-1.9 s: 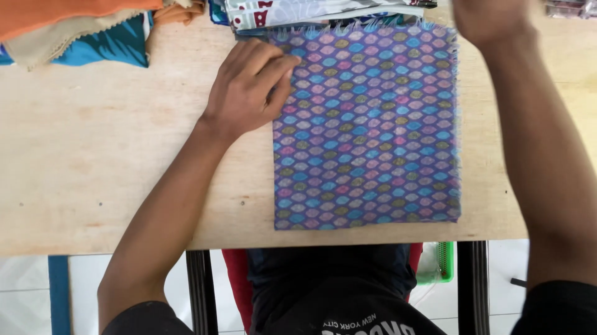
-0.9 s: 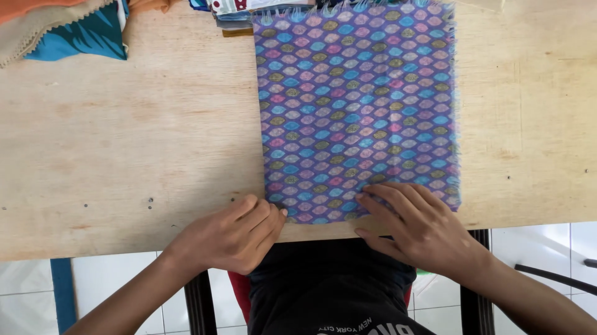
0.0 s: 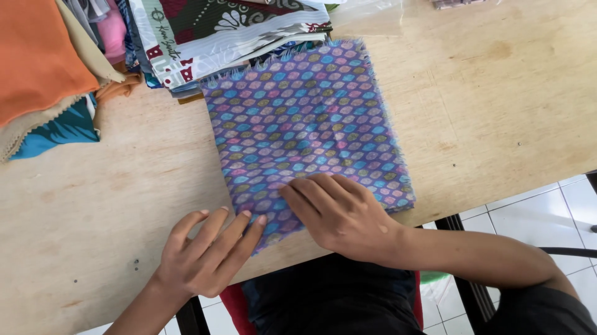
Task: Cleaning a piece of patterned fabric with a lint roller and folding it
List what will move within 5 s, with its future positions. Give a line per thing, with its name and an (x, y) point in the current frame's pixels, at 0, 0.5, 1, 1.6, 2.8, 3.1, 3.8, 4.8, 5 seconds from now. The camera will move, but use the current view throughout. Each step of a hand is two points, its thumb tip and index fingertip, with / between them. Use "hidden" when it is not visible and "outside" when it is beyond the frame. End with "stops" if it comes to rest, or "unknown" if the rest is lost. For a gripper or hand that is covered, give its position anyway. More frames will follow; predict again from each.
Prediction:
purple patterned fabric: (306, 142) (310, 125) (354, 179) (325, 160) (313, 140) stops
lint roller with white handle: hidden outside outside outside hidden hidden (266, 126) (277, 142) (287, 124)
left hand: (250, 238)/(261, 222) (243, 189)/(239, 176) (127, 147)/(115, 130) (212, 106)/(208, 90) (216, 101)/(221, 90) (207, 100)/(212, 85) (220, 103)/(225, 86) (226, 107)/(225, 88) (229, 111)/(225, 89)
right hand: (297, 200)/(283, 188) (425, 157)/(419, 141) (513, 35)/(522, 7) (352, 63)/(343, 54) unknown

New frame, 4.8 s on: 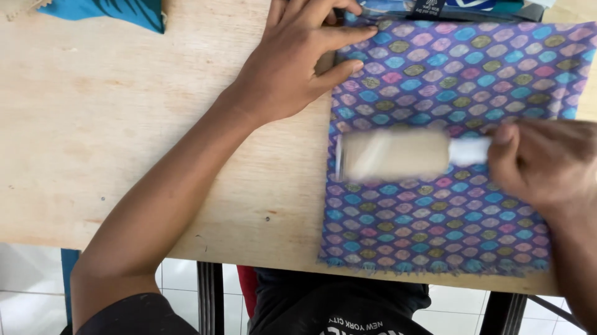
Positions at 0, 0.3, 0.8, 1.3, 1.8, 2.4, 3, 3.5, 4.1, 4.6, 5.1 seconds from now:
lint roller with white handle: (420, 154) (437, 130) (418, 169) (432, 263) (464, 273) (518, 257) outside outside (594, 272) outside (519, 120)
left hand: (361, 62)/(372, 29) (361, 69)/(371, 32) (367, 88)/(375, 33) unknown
right hand: (501, 132)/(507, 157) (524, 116)/(514, 143) (497, 138)/(507, 166) (492, 181)/(508, 194) (502, 297)/(483, 294) (472, 307)/(497, 293) (517, 308)/(549, 302) (517, 315)/(542, 303) (517, 310)/(540, 311) (545, 274)/(588, 265) (479, 178)/(500, 157)

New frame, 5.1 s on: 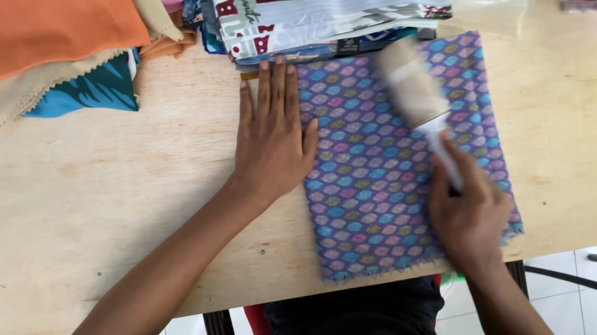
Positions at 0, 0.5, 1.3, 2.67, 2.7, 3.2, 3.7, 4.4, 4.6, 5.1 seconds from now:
lint roller with white handle: (422, 102) (434, 93) (389, 115) (382, 127) (388, 123) (396, 119) (393, 120) (446, 100) (466, 93) (458, 95)
right hand: (434, 161)/(442, 138) (445, 149)/(457, 130) (415, 170)/(424, 149) (412, 178)/(421, 167) (418, 175)/(428, 163) (424, 171)/(433, 161) (423, 171)/(434, 162) (462, 154)/(474, 142) (471, 160)/(487, 147) (471, 156)/(486, 142)

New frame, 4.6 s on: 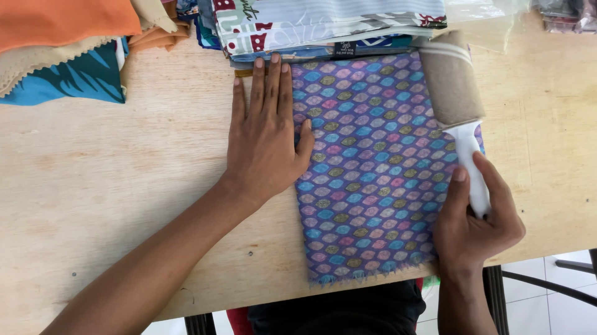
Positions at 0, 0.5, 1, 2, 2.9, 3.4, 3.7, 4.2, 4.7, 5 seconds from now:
lint roller with white handle: (457, 104) (449, 106) (434, 112) (378, 129) (493, 118) (495, 109) (433, 119) (378, 139) (374, 137) (478, 112)
right hand: (460, 169)/(475, 158) (460, 165)/(474, 152) (445, 169)/(459, 153) (409, 184)/(426, 155) (482, 199)/(502, 171) (480, 185)/(492, 168) (449, 188)/(466, 160) (414, 206)/(404, 191) (412, 209)/(401, 191) (451, 189)/(451, 162)

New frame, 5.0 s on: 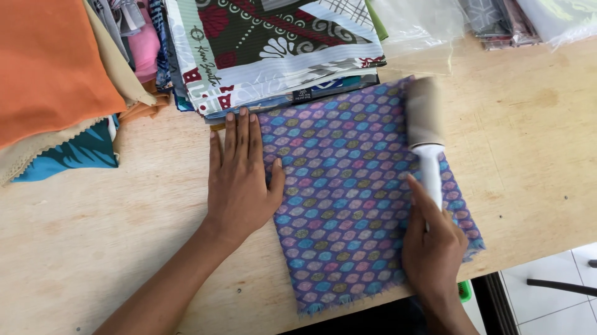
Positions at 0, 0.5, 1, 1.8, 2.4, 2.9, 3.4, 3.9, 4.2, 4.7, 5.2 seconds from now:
lint roller with white handle: (425, 133) (435, 136) (422, 141) (349, 172) (379, 166) (370, 182) (364, 179) (344, 142) (352, 154) (388, 105) (386, 136)
left hand: (279, 161)/(253, 116) (278, 163)/(254, 116) (277, 165)/(252, 120) (278, 164)/(251, 119) (280, 161)/(253, 117) (282, 162)/(255, 115) (279, 166)/(254, 118) (279, 169)/(256, 120) (282, 166)/(258, 115) (287, 159)/(262, 111) (289, 161)/(272, 116)
right hand: (417, 205)/(411, 180) (431, 202)/(437, 176) (420, 214)/(435, 188) (406, 231)/(412, 204) (414, 224)/(425, 207) (420, 233)/(429, 211) (410, 223)/(418, 209) (382, 171)/(388, 150) (389, 164)/(390, 145) (432, 83)/(435, 103) (427, 97)/(433, 118)

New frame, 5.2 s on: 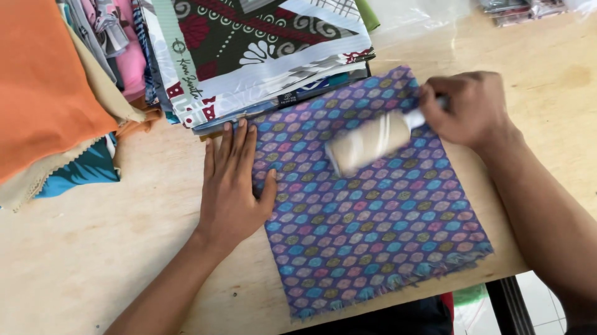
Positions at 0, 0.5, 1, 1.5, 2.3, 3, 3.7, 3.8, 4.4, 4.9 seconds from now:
lint roller with white handle: (382, 135) (402, 116) (421, 69) (447, 62) (405, 95) (407, 169) (413, 121) (406, 130) (427, 151) (425, 96)
left hand: (274, 171)/(253, 128) (272, 170)/(252, 127) (272, 171)/(251, 128) (271, 170)/(250, 128) (268, 172)/(248, 129) (260, 165)/(248, 127) stops
right hand: (424, 91)/(433, 113) (455, 74)/(464, 99) (484, 55)/(488, 83) (523, 46)/(529, 72) (471, 60)/(485, 88) (450, 113)/(443, 121) (462, 89)/(452, 102) (466, 84)/(458, 98) (481, 92)/(474, 102) (494, 64)/(477, 74)

